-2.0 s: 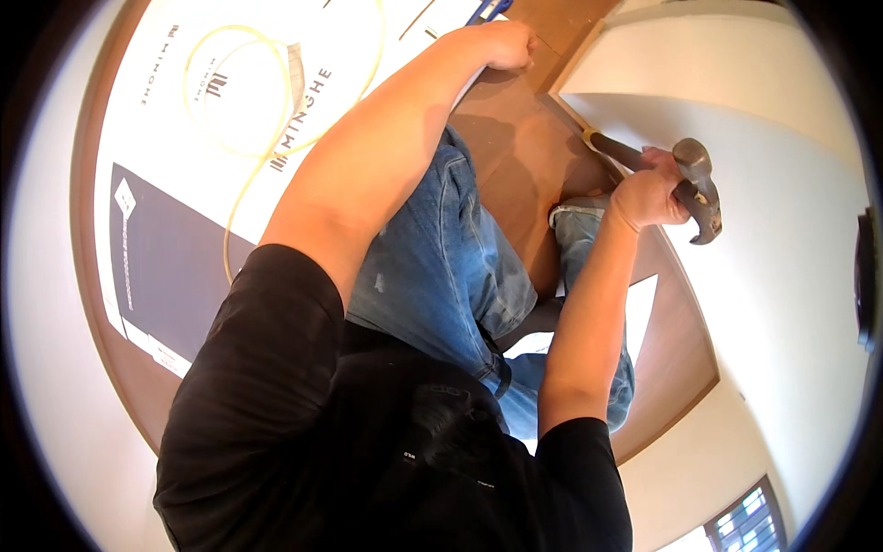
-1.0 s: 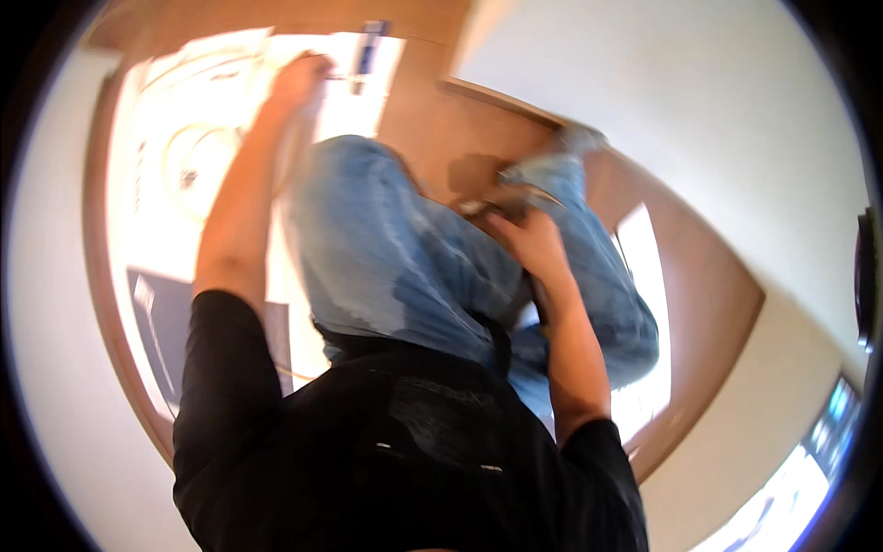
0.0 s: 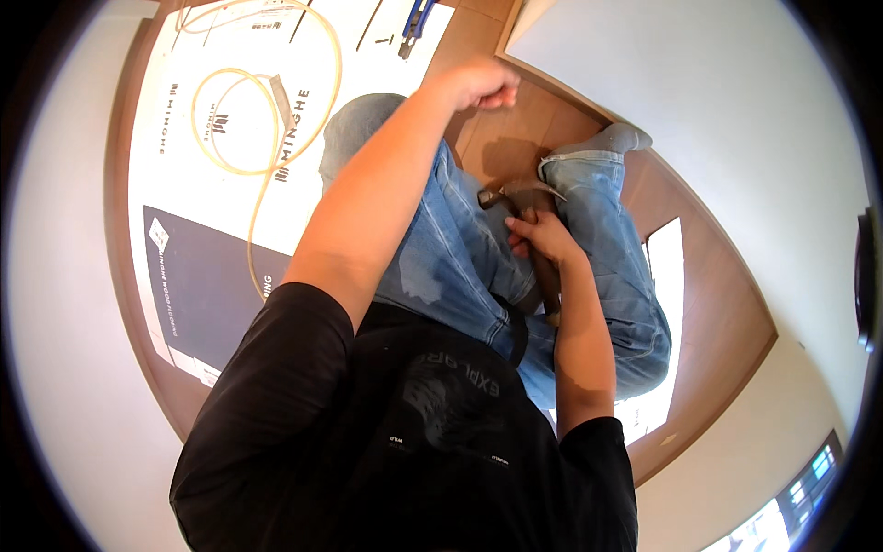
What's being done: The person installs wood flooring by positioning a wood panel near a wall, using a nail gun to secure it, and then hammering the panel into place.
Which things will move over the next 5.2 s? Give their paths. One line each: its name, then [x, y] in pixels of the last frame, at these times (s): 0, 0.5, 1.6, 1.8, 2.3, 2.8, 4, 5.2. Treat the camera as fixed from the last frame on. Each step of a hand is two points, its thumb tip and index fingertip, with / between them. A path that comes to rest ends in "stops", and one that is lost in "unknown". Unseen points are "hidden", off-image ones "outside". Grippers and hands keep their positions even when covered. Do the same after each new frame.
claw hammer with yellow-tipped handle: [535, 228] [539, 220] [557, 153] [561, 146] [563, 140] [565, 144] [623, 195] [567, 194]
left hand: [520, 78]/[518, 84] [523, 78]/[522, 82] [529, 78]/[534, 81] [529, 77]/[533, 82] [531, 77]/[533, 81] [532, 78]/[532, 80] [526, 71]/[512, 75] [520, 63]/[495, 48]
right hand: [507, 217]/[518, 227] [519, 232]/[532, 224] [558, 164]/[566, 136] [561, 160]/[568, 133] [568, 155]/[571, 128] [570, 153]/[576, 127] [593, 214]/[594, 189] [564, 177]/[570, 157]

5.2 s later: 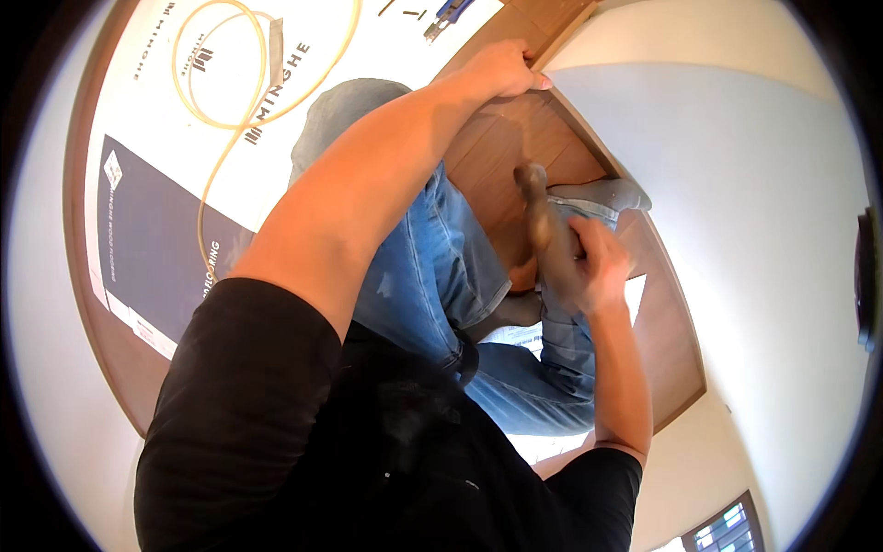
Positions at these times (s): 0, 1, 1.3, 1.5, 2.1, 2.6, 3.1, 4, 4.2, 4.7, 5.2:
claw hammer with yellow-tipped handle: [559, 248] [528, 190] [555, 228] [567, 222] [565, 193] [578, 175] [561, 197] [561, 191] [576, 175] [556, 199] [557, 198]
right hand: [561, 229]/[575, 212] [558, 157]/[545, 152] [573, 184]/[558, 180] [563, 225]/[569, 206] [573, 206]/[585, 180] [578, 197]/[589, 170] [569, 210]/[578, 178] [569, 205]/[581, 175] [572, 201]/[583, 171] [562, 214]/[571, 183] [557, 214]/[566, 182]

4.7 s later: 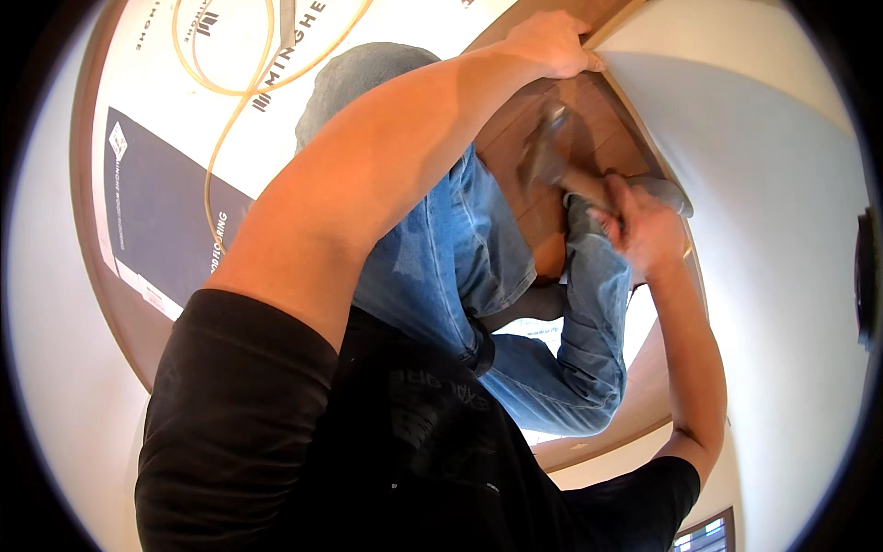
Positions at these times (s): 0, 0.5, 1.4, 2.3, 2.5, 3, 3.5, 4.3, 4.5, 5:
claw hammer with yellow-tipped handle: [593, 189] [595, 188] [610, 215] [533, 415] [535, 417] stops
yellow pneumatic nail gun with air hose: hidden hidden hidden [478, 442] [478, 442] [478, 442] [478, 442] [475, 441] [470, 444] [506, 474]
left hand: [606, 67]/[584, 33] [606, 66]/[585, 29] [606, 67]/[590, 34] [585, 50]/[570, 36] [565, 37]/[538, 14] [581, 43]/[554, 3] [579, 31]/outside outside [503, 12]/[494, 9] [550, 12]/[544, 9]
right hand: [601, 210]/[614, 176] [595, 209]/[609, 175] [605, 221]/[628, 195] [548, 400]/[546, 400] [525, 374]/[528, 376] [455, 376]/[461, 373] [436, 394]/[426, 394] [472, 424]/[484, 433] [464, 429]/[467, 435] [499, 450]/[503, 449]

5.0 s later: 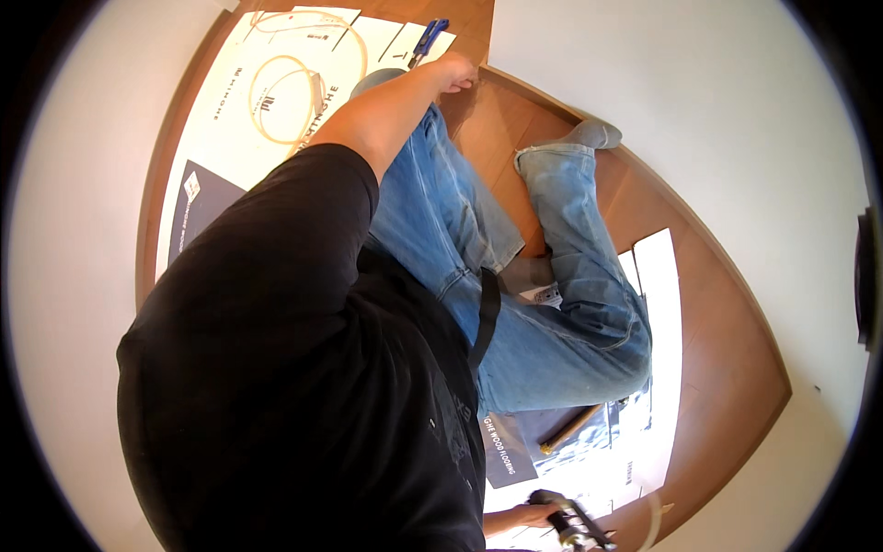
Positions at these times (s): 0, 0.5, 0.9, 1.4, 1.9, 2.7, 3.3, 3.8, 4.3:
yellow pneumatic nail gun with air hose: [568, 520] [586, 164] [488, 115] [473, 94] [476, 90] [476, 89] [512, 101] [642, 496] [555, 476]
left hand: [480, 68]/[478, 69] [508, 77]/[506, 77] [499, 82]/[493, 73] [486, 67]/[495, 72] [485, 70]/[491, 72] [484, 71]/[490, 69] [478, 71]/[481, 73] [480, 65]/[478, 68] [698, 56]/[762, 33]
right hand: [559, 498]/[564, 499] [533, 171]/[574, 143] [461, 135]/[485, 113] [447, 125]/[476, 99] [449, 123]/[475, 95] [449, 125]/[476, 97] [474, 157]/[509, 120] [634, 478]/[643, 484] [530, 472]/[537, 474]

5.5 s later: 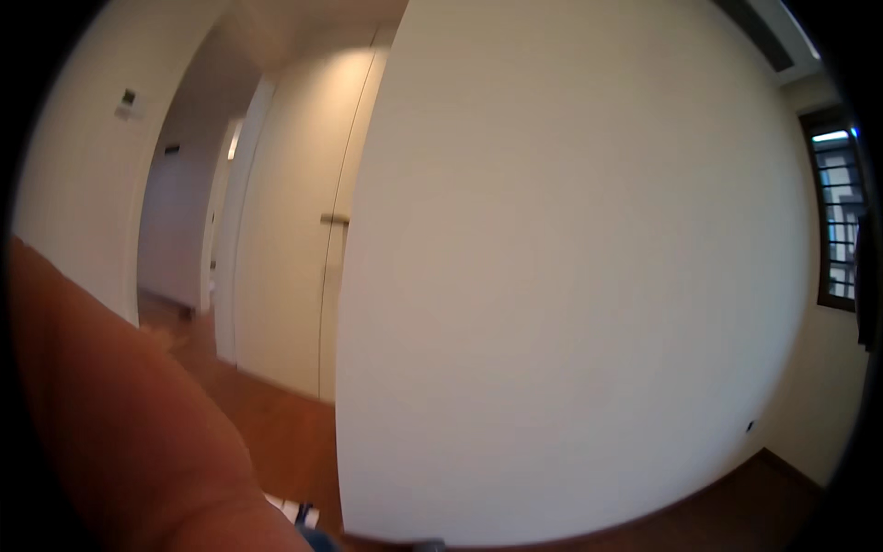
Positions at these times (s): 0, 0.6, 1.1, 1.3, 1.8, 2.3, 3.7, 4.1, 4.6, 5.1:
claw hammer with yellow-tipped handle: hidden hidden hidden outside [561, 543] outside hidden outside outside outside
left hand: [463, 410]/[501, 381] [253, 499]/[253, 497] [294, 496]/[292, 496] [289, 518]/[287, 518] [281, 538]/[283, 537] [270, 526]/[270, 526] [491, 527]/[490, 532] outside [474, 543]/[473, 549] [471, 534]/[471, 537]

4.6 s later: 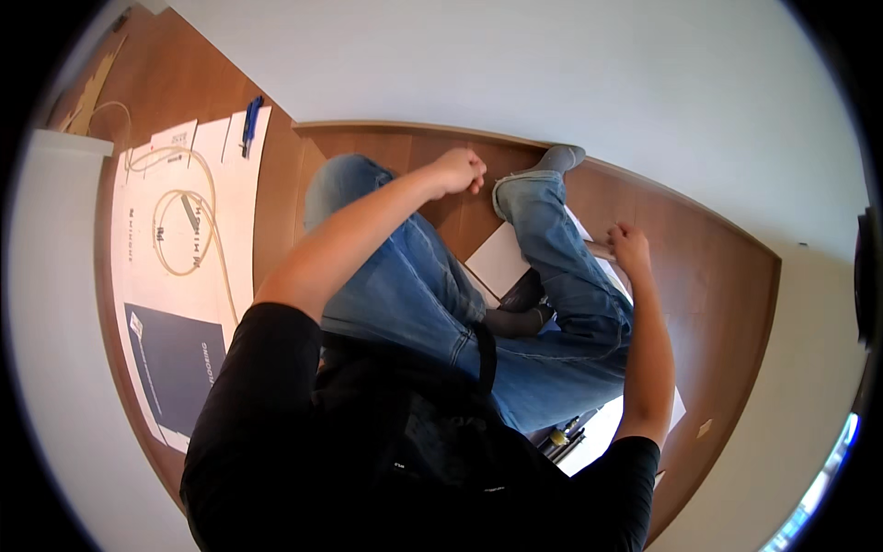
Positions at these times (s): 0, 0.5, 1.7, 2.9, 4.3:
claw hammer with yellow-tipped handle: [607, 251] [604, 258] [526, 207] [529, 189] [535, 179]
left hand: [483, 166]/[480, 174] [479, 147]/[480, 151] [485, 149]/[483, 151] [486, 147]/[482, 149] [477, 134]/[485, 136]
right hand: [611, 227]/[609, 233] [616, 251]/[617, 238] [534, 219]/[548, 204] [532, 198]/[547, 183] [538, 190]/[552, 174]

